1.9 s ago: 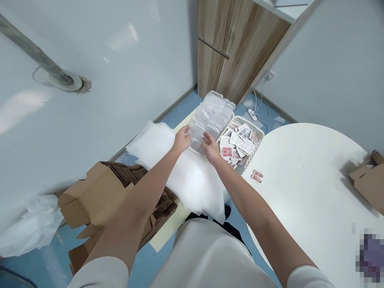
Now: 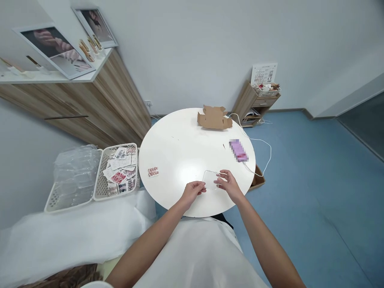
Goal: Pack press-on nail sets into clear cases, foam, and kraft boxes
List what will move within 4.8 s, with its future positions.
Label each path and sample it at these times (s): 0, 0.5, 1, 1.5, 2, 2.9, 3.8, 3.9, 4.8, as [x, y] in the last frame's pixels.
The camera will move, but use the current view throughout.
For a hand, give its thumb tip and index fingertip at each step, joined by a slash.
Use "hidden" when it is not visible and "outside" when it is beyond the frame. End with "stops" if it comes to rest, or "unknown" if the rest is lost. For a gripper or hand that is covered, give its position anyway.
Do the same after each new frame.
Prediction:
clear hinged plastic case: [211, 181] [219, 178] [221, 175] [221, 177] [220, 179] [215, 178] [208, 182] [208, 181] [208, 177]
left hand: [205, 183]/[206, 186] [218, 191]/[214, 170] [221, 187]/[215, 167] [221, 188]/[214, 168] [221, 191]/[212, 171] [214, 189]/[210, 180] [205, 191]/[202, 184] [205, 190]/[201, 183] [208, 192]/[201, 183]
right hand: [219, 179]/[220, 173] [226, 175]/[225, 171] [229, 185]/[224, 173] [229, 188]/[225, 175] [227, 190]/[223, 176] [221, 169]/[217, 169] [215, 187]/[213, 180] stops

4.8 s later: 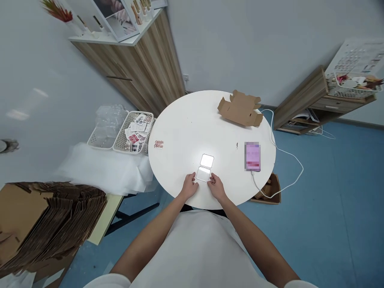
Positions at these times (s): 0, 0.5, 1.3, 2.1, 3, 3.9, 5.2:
card of pink press-on nails: [158, 144] [158, 144] [159, 146] [160, 154] [200, 179] [203, 174] [204, 180]
left hand: [197, 185]/[196, 174] [172, 181]/[173, 176] [157, 154]/[155, 144] [157, 158]/[157, 147] [192, 184]/[198, 171] [196, 180]/[203, 169] [198, 179]/[198, 174]
right hand: [209, 183]/[210, 174] [197, 176]/[204, 165] [163, 152]/[168, 142] [163, 160]/[168, 149] [203, 187]/[206, 174] [206, 183]/[209, 171] [214, 179]/[214, 175]

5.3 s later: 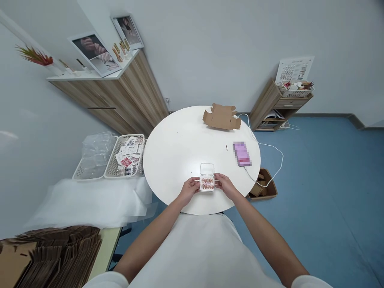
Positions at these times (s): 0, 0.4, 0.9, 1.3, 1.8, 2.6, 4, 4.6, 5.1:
clear hinged plastic case: [207, 181] [209, 181] [209, 182] [206, 181] [209, 180] [189, 177] [154, 161] stops
card of pink press-on nails: [207, 184] [209, 185] [209, 183] [206, 182] [209, 181] [190, 177] [154, 162] stops
left hand: [201, 184]/[200, 180] [202, 185]/[201, 181] [199, 180]/[202, 180] [201, 184]/[199, 179] [204, 186]/[202, 182] [186, 185]/[183, 179] [152, 170]/[149, 163] [143, 188]/[143, 181] [120, 213]/[110, 207]
right hand: [216, 175]/[213, 176] [216, 173]/[215, 171] [216, 177]/[214, 174] [216, 180]/[215, 178] [216, 184]/[218, 182] [195, 181]/[197, 177] [156, 169]/[157, 165] [156, 176]/[155, 169] [117, 203]/[113, 198]

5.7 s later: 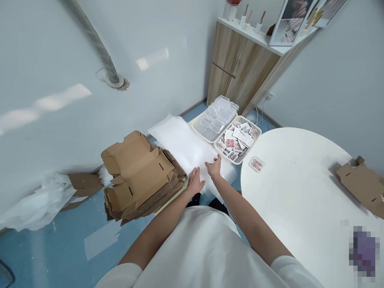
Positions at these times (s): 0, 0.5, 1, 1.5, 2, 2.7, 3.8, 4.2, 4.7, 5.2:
clear hinged plastic case: [256, 164] [256, 164] [256, 164] [256, 164] [256, 164] [256, 164] [257, 165] [282, 185] [297, 223] [293, 229]
card of pink press-on nails: [256, 164] [256, 164] [256, 164] [256, 164] [256, 164] [256, 164] [257, 165] [282, 185] [297, 223] [292, 229]
white foam sheet: [191, 150] [190, 150] [253, 177] [294, 217] [288, 215] [289, 211] stops
left hand: [204, 181]/[199, 168] [209, 179]/[204, 162] [251, 190]/[235, 177] [283, 225]/[282, 202] [281, 213]/[276, 193] [278, 223]/[283, 213] [250, 166]/[249, 159] [270, 185]/[272, 178] [285, 222]/[287, 215] [283, 227]/[286, 222]
right hand: [206, 163]/[219, 154] [211, 172]/[216, 153] [290, 205]/[294, 197] [324, 263]/[328, 256] [310, 260]/[315, 252] [304, 249]/[297, 238] [264, 180]/[265, 169] [291, 207]/[293, 194] [309, 253]/[306, 234] [304, 254]/[301, 238]

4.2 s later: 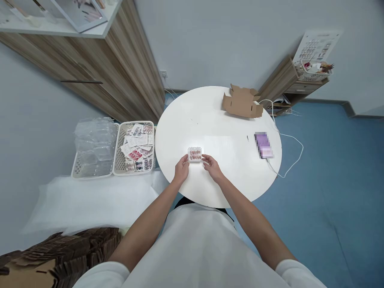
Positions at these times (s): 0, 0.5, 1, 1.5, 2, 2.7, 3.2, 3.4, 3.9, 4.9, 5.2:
clear hinged plastic case: [195, 154] [224, 169] [224, 176] [225, 180] [225, 183] [224, 183] [224, 191] [227, 192] hidden hidden hidden
card of pink press-on nails: [195, 154] [224, 169] [224, 176] [225, 180] [225, 183] [224, 183] [224, 191] [227, 192] hidden hidden hidden
white foam sheet: [216, 161] [216, 161] [216, 161] [216, 161] [216, 161] [216, 161] [226, 169] [227, 171] [229, 173] [221, 165] [221, 166]
left hand: [187, 163]/[187, 154] [215, 178]/[216, 170] [216, 183]/[218, 175] [218, 190]/[220, 177] [219, 195]/[224, 182] [223, 197]/[223, 182] [219, 194]/[222, 188] [221, 194]/[223, 191] [220, 177]/[220, 173] [214, 175]/[212, 168] [213, 175]/[218, 170]
right hand: [206, 168]/[203, 156] [238, 183]/[232, 172] [237, 186]/[231, 177] [230, 192]/[230, 180] [231, 193]/[228, 182] [230, 189]/[226, 179] [233, 197]/[228, 191] [234, 196]/[231, 191] [235, 184]/[233, 183] [234, 175]/[229, 170] [235, 179]/[229, 172]

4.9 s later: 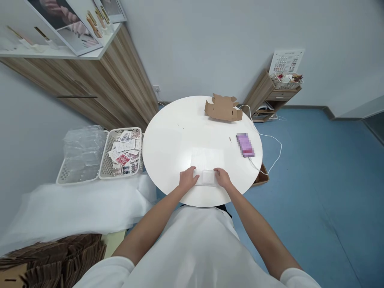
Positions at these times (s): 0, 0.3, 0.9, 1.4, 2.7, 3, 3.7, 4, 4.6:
white foam sheet: [207, 167] [207, 167] [207, 167] [207, 169] [203, 170] [201, 170] [200, 171] [197, 171] [201, 171]
left hand: [197, 175]/[196, 168] [196, 175]/[202, 170] [205, 185]/[207, 176] [203, 180]/[202, 177] [204, 189]/[208, 176] [208, 182]/[206, 171] [193, 179]/[182, 171] [193, 178]/[186, 173] [202, 189]/[205, 183]
right hand: [218, 174]/[214, 170] [219, 177]/[212, 172] [210, 185]/[211, 178] [212, 176]/[212, 176] [214, 173]/[216, 169] [210, 174]/[211, 167] [210, 181]/[207, 173] [205, 183]/[202, 175] [205, 177]/[202, 175]

